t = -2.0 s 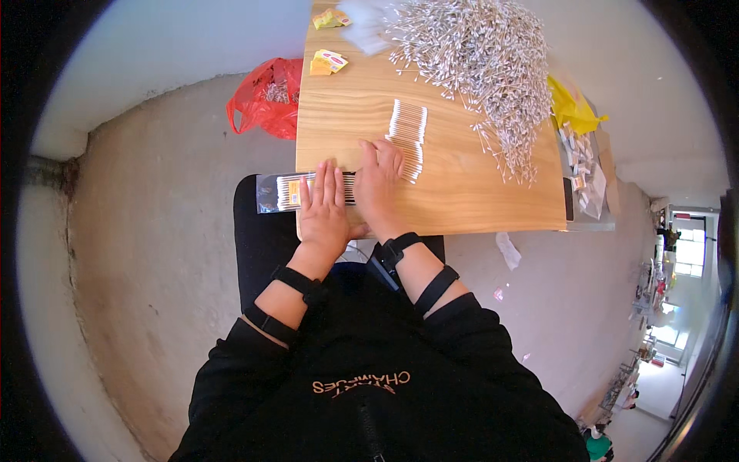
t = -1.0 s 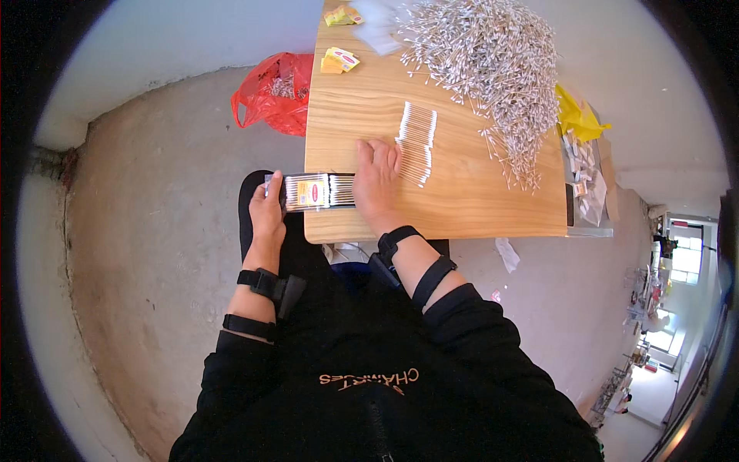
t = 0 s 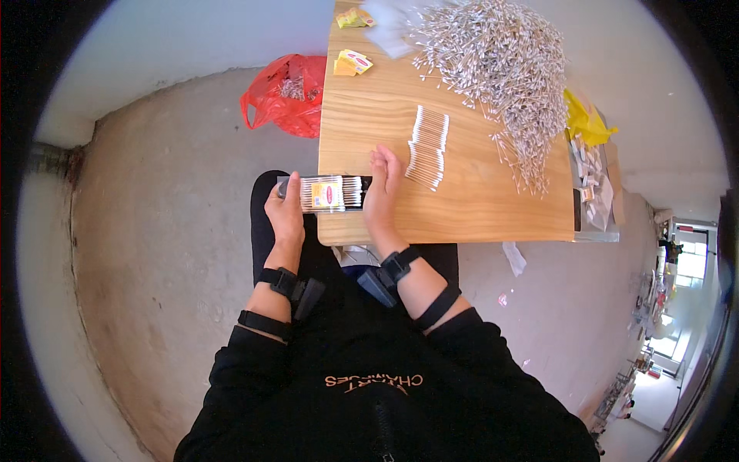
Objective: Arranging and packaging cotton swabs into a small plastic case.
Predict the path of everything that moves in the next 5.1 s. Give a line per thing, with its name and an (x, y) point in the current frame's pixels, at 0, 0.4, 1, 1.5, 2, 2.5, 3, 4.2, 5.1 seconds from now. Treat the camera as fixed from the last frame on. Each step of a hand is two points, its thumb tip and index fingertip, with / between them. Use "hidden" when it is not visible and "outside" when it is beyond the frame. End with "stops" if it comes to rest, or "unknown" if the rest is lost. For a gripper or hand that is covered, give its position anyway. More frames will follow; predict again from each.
second bunch of cotton swabs: (425, 166) (425, 166) (425, 166) (419, 175) (415, 187) (388, 191) (356, 192) (348, 193) (339, 193)
left hand: (295, 174)/(300, 182) (294, 173)/(299, 183) (326, 175)/(306, 147) (424, 208)/(419, 160) (424, 226)/(412, 173) (395, 226)/(380, 174) (386, 233)/(361, 175) (295, 173)/(302, 179) (294, 171)/(299, 184)
right hand: (375, 161)/(375, 148) (348, 168)/(342, 155) (474, 170)/(460, 162) (476, 178)/(464, 169) (433, 164)/(434, 158) (417, 169)/(408, 153) (381, 163)/(384, 143) (359, 167)/(352, 145) (351, 167)/(349, 154)

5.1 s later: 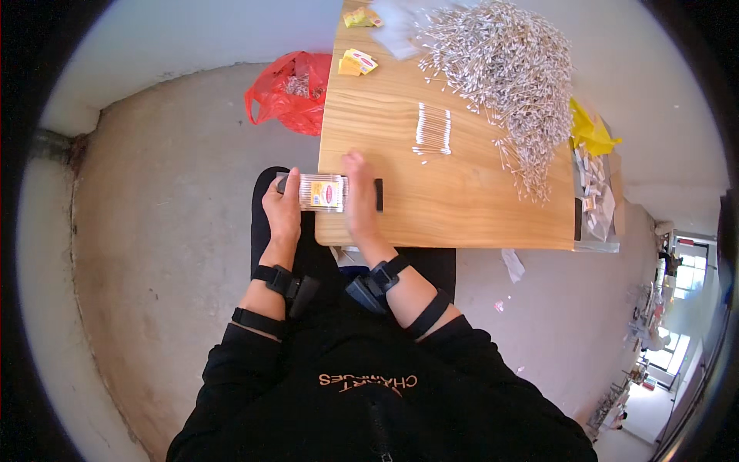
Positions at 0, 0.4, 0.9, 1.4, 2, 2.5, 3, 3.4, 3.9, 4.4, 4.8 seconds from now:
third bunch of cotton swabs: (432, 144) (432, 144) (432, 144) (422, 143) (414, 173) (411, 188) (377, 195) (351, 194) (357, 193) (348, 193) (351, 191)
left hand: (294, 169)/(299, 182) (291, 170)/(297, 180) (323, 172)/(300, 143) (433, 184)/(422, 137) (418, 219)/(413, 161) (409, 229)/(402, 168) (393, 245)/(372, 182) (383, 244)/(361, 182) (293, 172)/(297, 180) stops
right hand: (351, 168)/(350, 154) (356, 164)/(349, 152) (460, 170)/(460, 163) (465, 174)/(452, 164) (460, 173)/(450, 161) (443, 174)/(434, 160) (409, 175)/(413, 162) (381, 167)/(386, 146) (377, 164)/(376, 146) (364, 168)/(361, 145) (381, 164)/(385, 151)

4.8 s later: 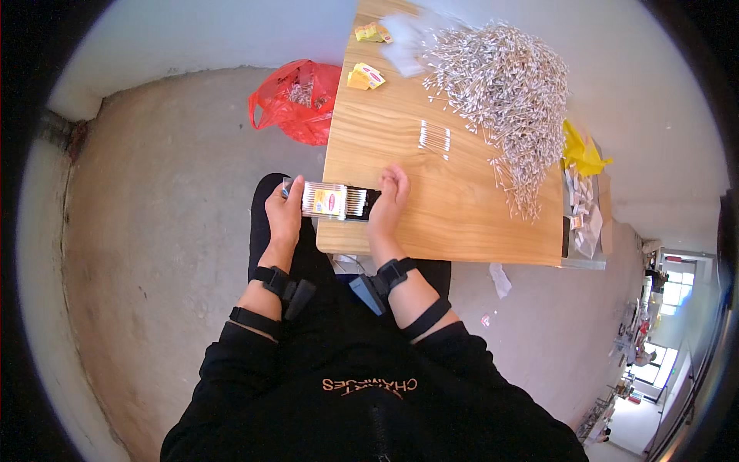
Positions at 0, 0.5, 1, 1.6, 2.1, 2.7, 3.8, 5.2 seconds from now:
clear plastic swab packet with yellow label: (320, 200) (321, 201) (321, 201) (316, 198) (303, 197) (246, 189) (316, 203) (371, 201)
left hand: (299, 178)/(304, 188) (300, 178)/(303, 190) (300, 180)/(305, 189) (262, 194)/(276, 205) (316, 193)/(314, 189) (262, 183)/(261, 177) (322, 194)/(330, 187) (344, 200)/(337, 175)
right hand: (383, 177)/(387, 165) (367, 181)/(352, 170) (356, 179)/(353, 166) (354, 176)/(348, 166) (333, 176)/(328, 168) (280, 163)/(276, 137) (354, 206)/(361, 191) (389, 203)/(388, 196)

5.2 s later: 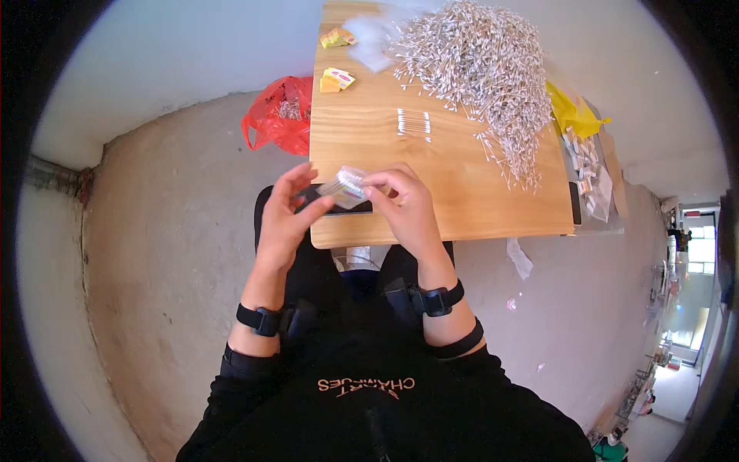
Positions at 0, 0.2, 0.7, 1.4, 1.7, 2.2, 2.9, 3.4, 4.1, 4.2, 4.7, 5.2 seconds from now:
clear plastic swab packet with yellow label: (346, 188) (349, 201) (357, 210) (360, 211) (359, 212) (359, 216) (361, 216) (359, 214) (359, 205) (368, 207) (383, 219) hidden
left hand: (325, 194)/(316, 172) (359, 204)/(357, 195) (343, 213)/(342, 204) (343, 213)/(342, 206) (343, 214)/(342, 207) (356, 215)/(354, 210) (346, 216)/(341, 212) (354, 208)/(348, 212) (352, 216)/(350, 204) (358, 214)/(358, 202) (346, 230)/(344, 216) (327, 219)/(324, 205)
right hand: (367, 188)/(366, 182) (368, 201)/(366, 195) (375, 208)/(375, 201) (378, 211)/(379, 206) (377, 211)/(379, 205) (366, 214)/(368, 207) (377, 215)/(383, 210) (361, 209)/(358, 208) (373, 197)/(373, 188) (374, 207)/(373, 198) (388, 222)/(392, 214) (538, 241)/(542, 234)

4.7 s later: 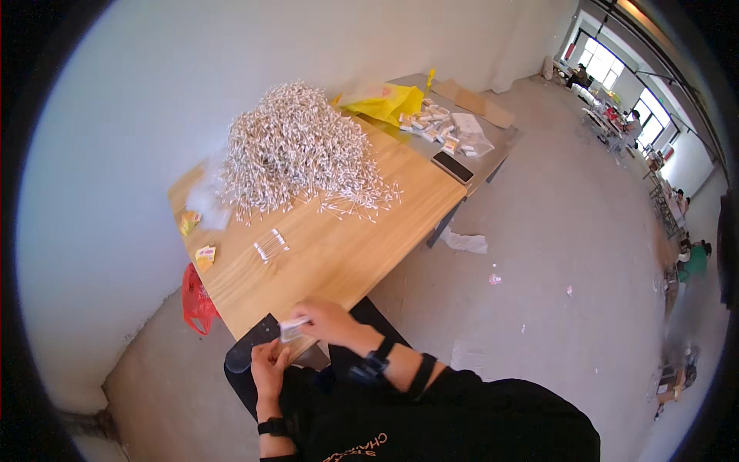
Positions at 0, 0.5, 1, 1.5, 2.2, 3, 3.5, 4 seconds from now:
left hand: (285, 352)/(277, 343) (271, 353)/(264, 344) (271, 356)/(252, 350) (270, 355)/(243, 356) (273, 356)/(273, 357) stops
right hand: (298, 328)/(297, 321) (429, 235)/(433, 224) (453, 324)/(454, 321) (455, 322)/(453, 317) (446, 331)/(446, 327) (452, 347)/(451, 345) (451, 352)/(451, 351) (452, 354)/(449, 358)

